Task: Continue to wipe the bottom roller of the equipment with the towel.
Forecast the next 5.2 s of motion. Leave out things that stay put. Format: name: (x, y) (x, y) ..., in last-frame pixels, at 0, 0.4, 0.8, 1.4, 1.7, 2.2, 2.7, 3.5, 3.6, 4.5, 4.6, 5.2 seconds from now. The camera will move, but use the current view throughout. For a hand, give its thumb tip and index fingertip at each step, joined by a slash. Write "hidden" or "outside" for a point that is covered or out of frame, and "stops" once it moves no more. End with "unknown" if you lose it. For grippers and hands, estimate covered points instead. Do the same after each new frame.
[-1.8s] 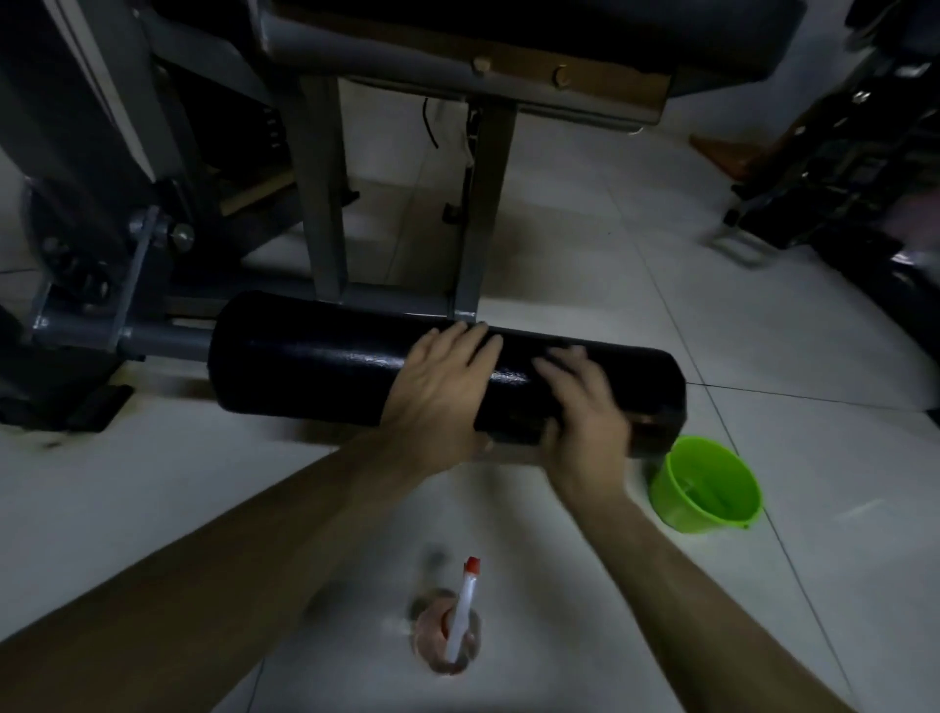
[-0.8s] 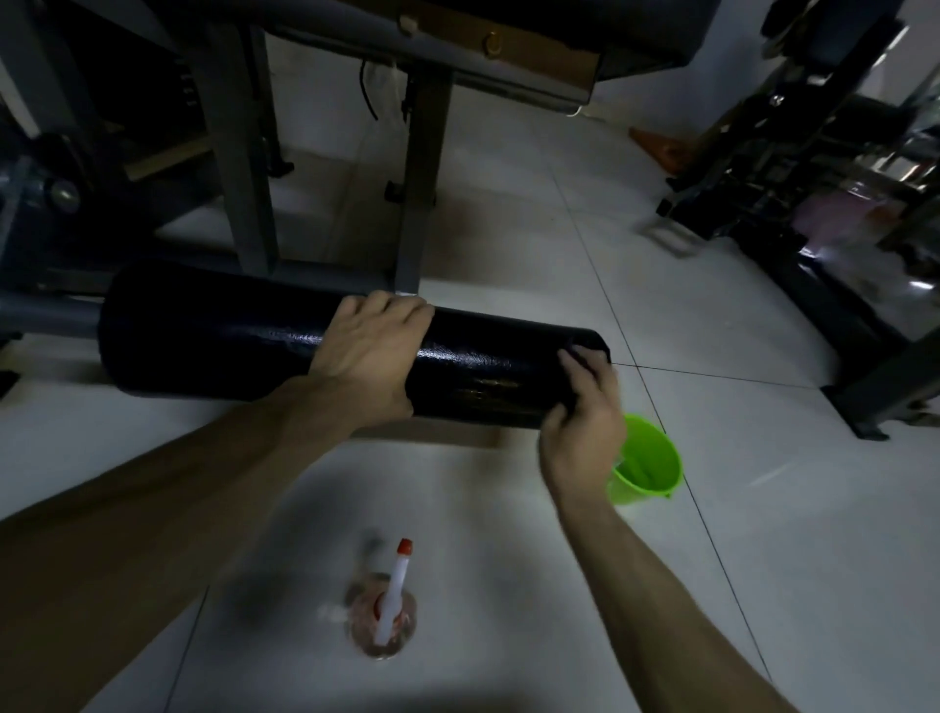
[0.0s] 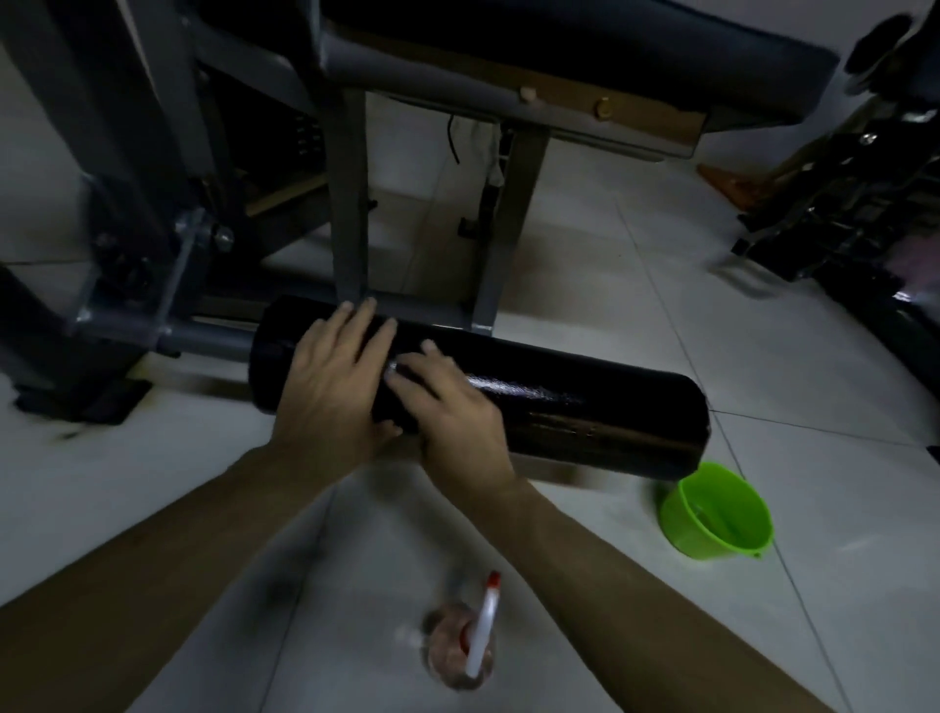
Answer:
dark towel: (416, 385) (484, 383) (273, 370) (307, 358) (464, 364) (593, 397) (582, 413) (684, 446) (601, 428) (382, 383) (298, 371) (311, 363)
left hand: (393, 427)/(380, 323) (321, 416)/(274, 315) (291, 400)/(259, 330) (287, 395)/(263, 329) (350, 399)/(331, 301) (477, 455)/(492, 345) (501, 439)/(519, 336) (506, 448)/(522, 333) (508, 446)/(523, 334) (311, 409)/(254, 350) (293, 403)/(258, 359) (282, 390)/(263, 357)
right hand: (415, 404)/(404, 373) (501, 418)/(469, 363) (290, 393)/(273, 356) (325, 382)/(304, 354) (478, 405)/(453, 352) (616, 447)/(585, 385) (594, 443)/(574, 387) (684, 480)/(679, 415) (602, 453)/(595, 395) (396, 391)/(369, 365) (305, 378)/(290, 350) (328, 381)/(293, 349)

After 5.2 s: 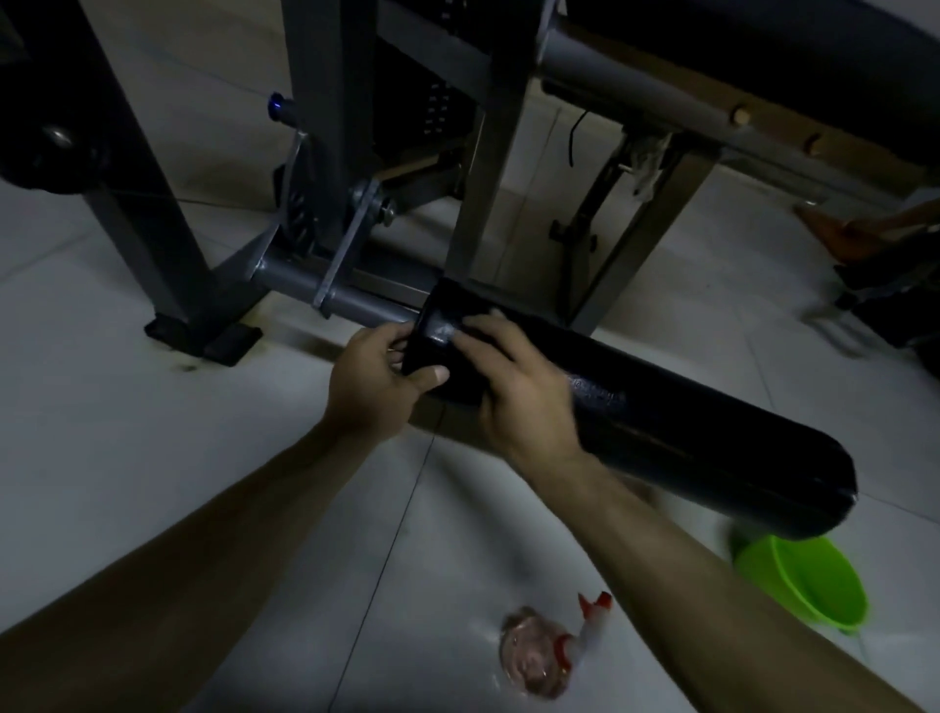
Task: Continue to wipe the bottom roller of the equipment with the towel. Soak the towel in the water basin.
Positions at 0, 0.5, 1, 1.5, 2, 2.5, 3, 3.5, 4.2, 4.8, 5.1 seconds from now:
dark towel: (476, 353) (540, 361) (666, 407) (755, 464) (690, 443) (729, 462) (446, 337) (808, 471) outside (895, 585) (884, 578)
black padded roller: (626, 412) (628, 413) (610, 409) (572, 394) (556, 388) (564, 391) (619, 412) (568, 402) stops
left hand: (436, 372)/(419, 336) (439, 363)/(416, 324) (513, 403)/(519, 321) (557, 448)/(600, 337) (568, 444)/(605, 329) (565, 444)/(576, 314) (412, 340)/(422, 282) (706, 514)/(722, 438) outside (894, 581)/(876, 563) (795, 560)/(770, 546)
right hand: (487, 373)/(462, 336) (554, 384)/(527, 334) (678, 460)/(656, 393) (766, 512)/(746, 437) (698, 472)/(684, 409) (728, 499)/(723, 430) (453, 378)/(445, 337) (785, 473)/(784, 447) outside (896, 584)/(878, 572) (893, 593)/(867, 564)

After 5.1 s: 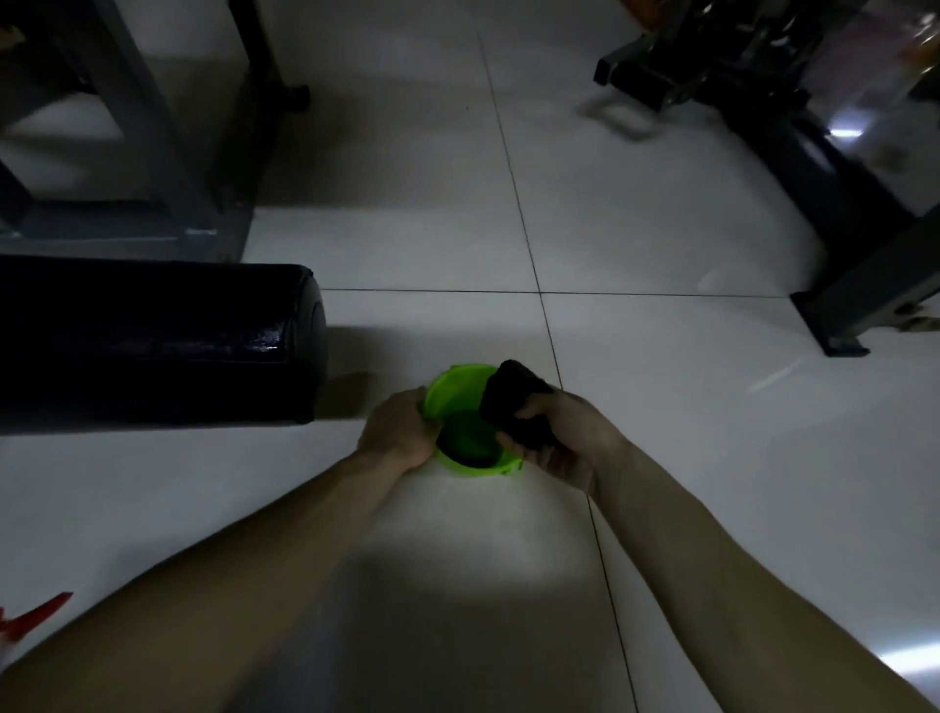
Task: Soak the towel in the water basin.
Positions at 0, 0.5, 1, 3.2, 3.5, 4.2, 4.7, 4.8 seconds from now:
dark towel: (515, 403) (495, 459) (494, 446) (486, 467) (485, 460) (483, 444) (130, 305) (120, 317)
green plastic water basin: (473, 420) (478, 503) stops
black padded roller: (139, 344) (139, 344) (139, 344) (139, 344) (139, 344) (139, 344) (10, 337) (69, 333)
left hand: (440, 417)/(434, 406) (441, 461)/(438, 438) (488, 428)/(494, 419) unknown
right hand: (516, 418)/(505, 392) (499, 427)/(470, 441) (502, 419)/(469, 456) (488, 420)/(507, 478) unknown

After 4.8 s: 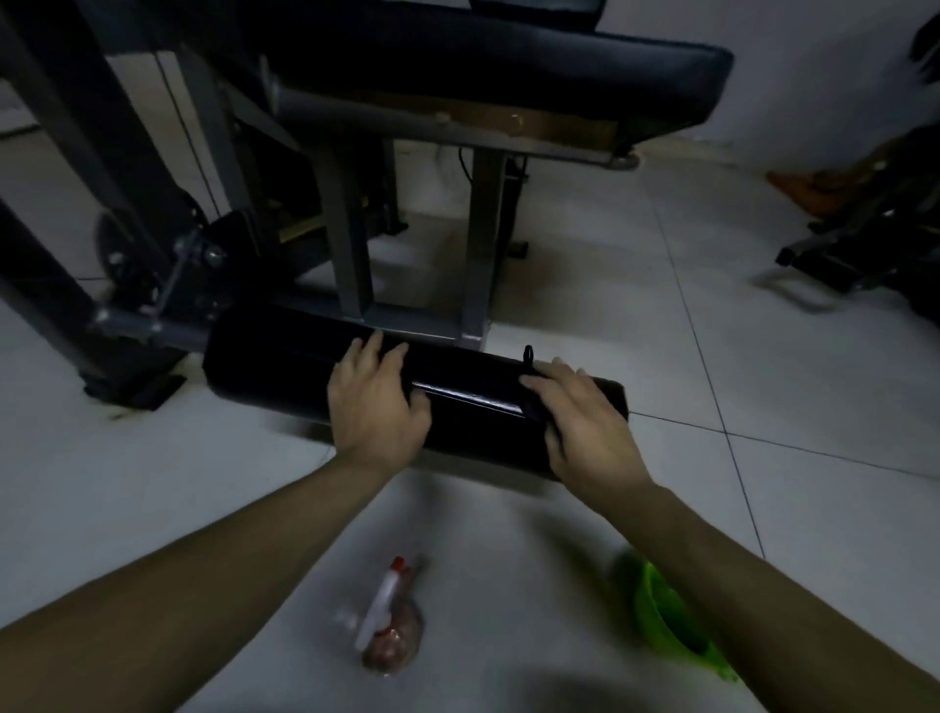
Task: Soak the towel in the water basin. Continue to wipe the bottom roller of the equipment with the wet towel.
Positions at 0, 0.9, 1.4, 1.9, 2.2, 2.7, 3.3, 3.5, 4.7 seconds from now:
dark towel: (539, 394) (289, 374) (210, 357) (271, 318) (320, 334) (304, 362) (282, 363) (384, 380) (589, 428)
black padded roller: (416, 391) (431, 390) (428, 388) (387, 383) (387, 383) (422, 388) (417, 387) (414, 389) (396, 386)
left hand: (417, 391)/(401, 345) (218, 369)/(265, 385) (206, 349)/(263, 374) (235, 307)/(234, 301) (291, 335)/(299, 324) (209, 365)/(195, 368) (223, 352)/(267, 386) (261, 345)/(287, 391) (397, 370)/(392, 414)
right hand: (554, 425)/(529, 377) (293, 385)/(283, 371) (217, 350)/(198, 337) (275, 339)/(272, 303) (320, 302)/(301, 309) (307, 381)/(287, 332) (288, 365)/(262, 337) (398, 380)/(366, 355) (611, 447)/(580, 395)

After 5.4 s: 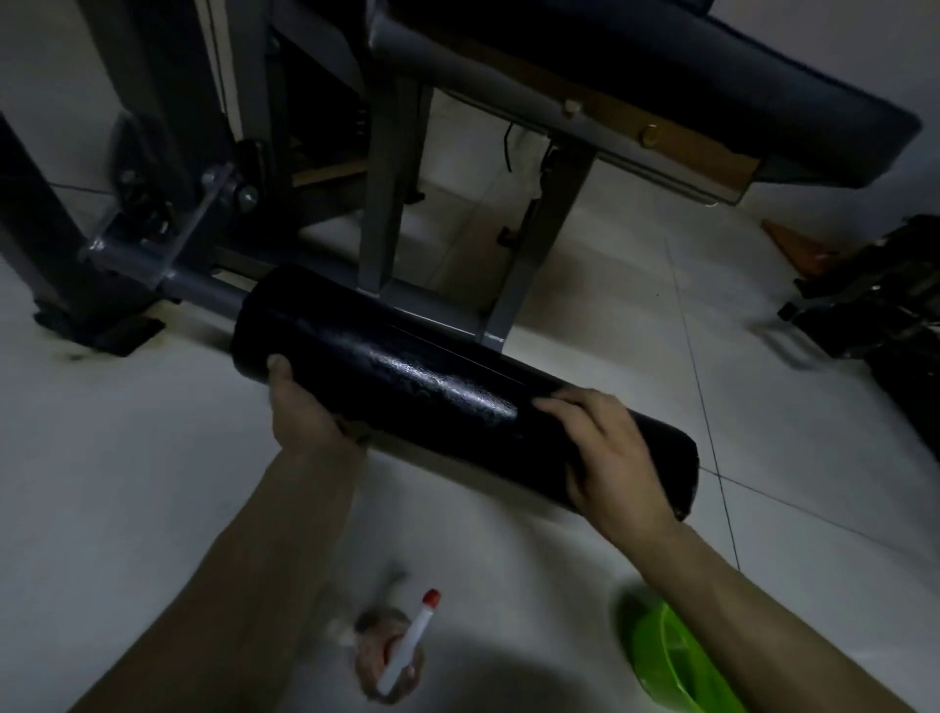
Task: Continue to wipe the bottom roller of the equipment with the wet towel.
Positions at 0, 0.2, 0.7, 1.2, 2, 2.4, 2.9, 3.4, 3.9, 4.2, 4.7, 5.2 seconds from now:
dark towel: (558, 434) (538, 424) (337, 360) (243, 309) (429, 391) (664, 472) (715, 513) (561, 441) (318, 342) (460, 375) (317, 326) (328, 340)
left hand: (289, 352)/(328, 362) (299, 347)/(330, 371) (290, 347)/(325, 365) (283, 365)/(321, 366) (390, 371)/(420, 393) (465, 406)/(436, 424) (468, 398)/(429, 428) (372, 376)/(379, 397) (324, 366)/(362, 376) (279, 357)/(314, 371) (285, 346)/(315, 364) (334, 365)/(363, 386)
right hand: (583, 451)/(550, 399) (556, 450)/(523, 389) (348, 367)/(323, 333) (261, 311)/(224, 280) (450, 401)/(422, 357) (675, 514)/(656, 436) (723, 540)/(708, 471) (583, 462)/(548, 406) (341, 368)/(312, 312) (476, 395)/(436, 338) (341, 339)/(297, 300) (340, 366)/(316, 316)

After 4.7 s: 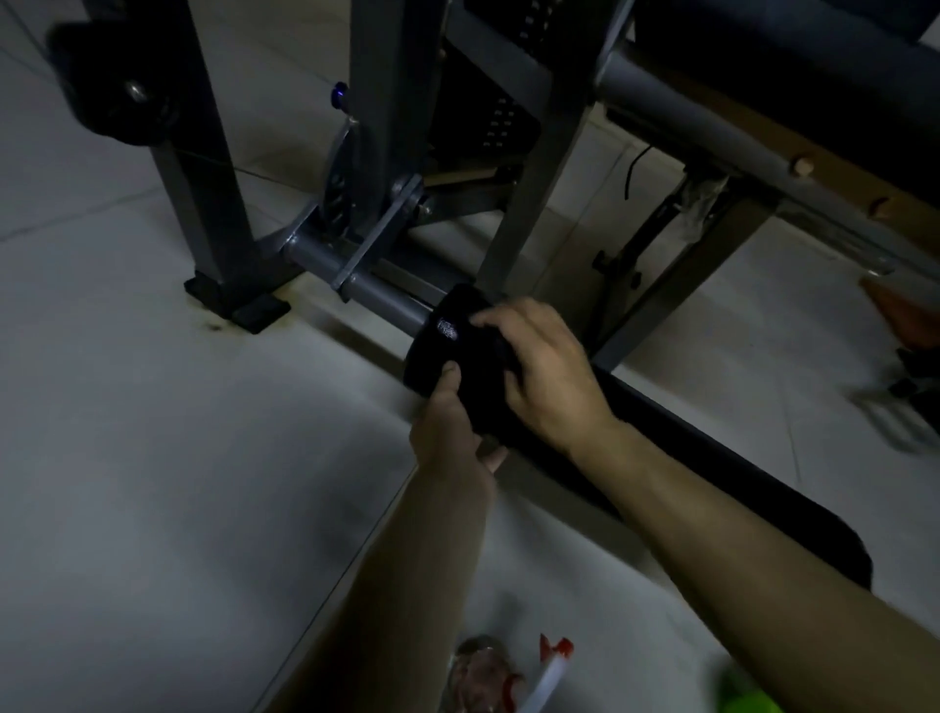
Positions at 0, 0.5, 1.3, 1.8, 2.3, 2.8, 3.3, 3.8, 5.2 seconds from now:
dark towel: (499, 353) (509, 369) (709, 468) (779, 539) (850, 585) (669, 461) (462, 341) (560, 387) (879, 625)
black padded roller: (632, 448) (631, 447) (614, 437) (607, 434) (600, 435) (620, 441) (639, 454) (634, 449) (604, 441)
left hand: (458, 365)/(471, 384) (505, 393)/(520, 415) (632, 431)/(584, 463) (656, 450)/(616, 474) (658, 449)/(607, 476) (469, 377)/(484, 400) (458, 374)/(489, 378) (474, 351)/(475, 383) (634, 434)/(605, 462)
right hand: (520, 369)/(484, 324) (518, 397)/(500, 343) (727, 505)/(699, 436) (786, 570)/(764, 496) (854, 628)/(842, 542) (702, 488)/(660, 427) (471, 357)/(454, 307) (586, 412)/(547, 353) (891, 648)/(873, 572)

